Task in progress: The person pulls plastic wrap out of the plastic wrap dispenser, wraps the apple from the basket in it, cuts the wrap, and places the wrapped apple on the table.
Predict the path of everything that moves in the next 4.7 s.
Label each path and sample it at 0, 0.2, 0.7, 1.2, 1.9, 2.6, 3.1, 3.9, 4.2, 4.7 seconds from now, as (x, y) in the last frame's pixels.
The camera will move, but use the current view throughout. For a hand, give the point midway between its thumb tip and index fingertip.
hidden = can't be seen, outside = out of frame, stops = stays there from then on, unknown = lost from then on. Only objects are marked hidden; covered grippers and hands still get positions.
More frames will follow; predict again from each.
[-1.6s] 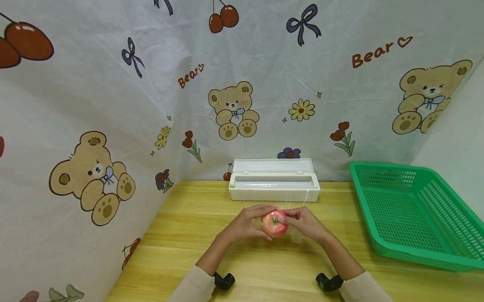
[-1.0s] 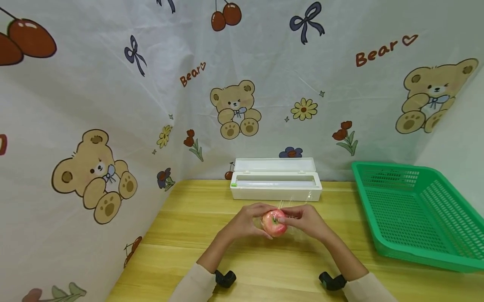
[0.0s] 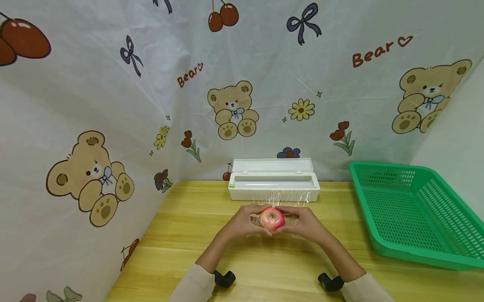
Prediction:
left hand: (275, 221) (275, 222) (274, 221) (273, 218) (272, 215) (273, 214) (272, 213) (272, 213) (271, 212) (270, 209)

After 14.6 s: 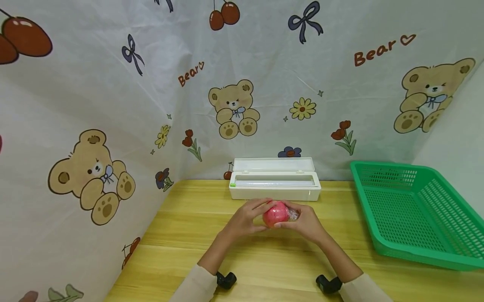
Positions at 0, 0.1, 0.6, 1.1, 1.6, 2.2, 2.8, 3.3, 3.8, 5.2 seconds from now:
left hand: (276, 218) (276, 217) (274, 217) (273, 217) (274, 217) (275, 217) (274, 219) (276, 221) (274, 219) (271, 208)

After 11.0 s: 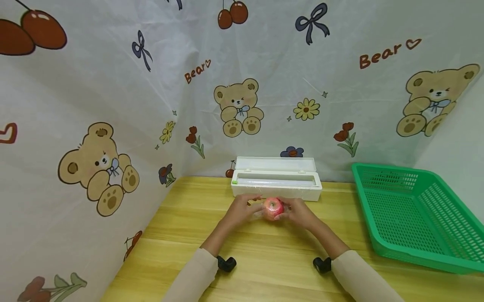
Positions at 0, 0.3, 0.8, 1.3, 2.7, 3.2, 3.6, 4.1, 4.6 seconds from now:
clear plastic wrap sheet: (273, 203) (270, 204) (269, 204) (269, 203) (268, 204) (263, 205) stops
left hand: (267, 202) (252, 190) (240, 182) stops
right hand: (277, 209) (277, 208) (277, 209) (278, 209) (281, 202) (275, 185) (261, 184) (247, 183) (242, 184)

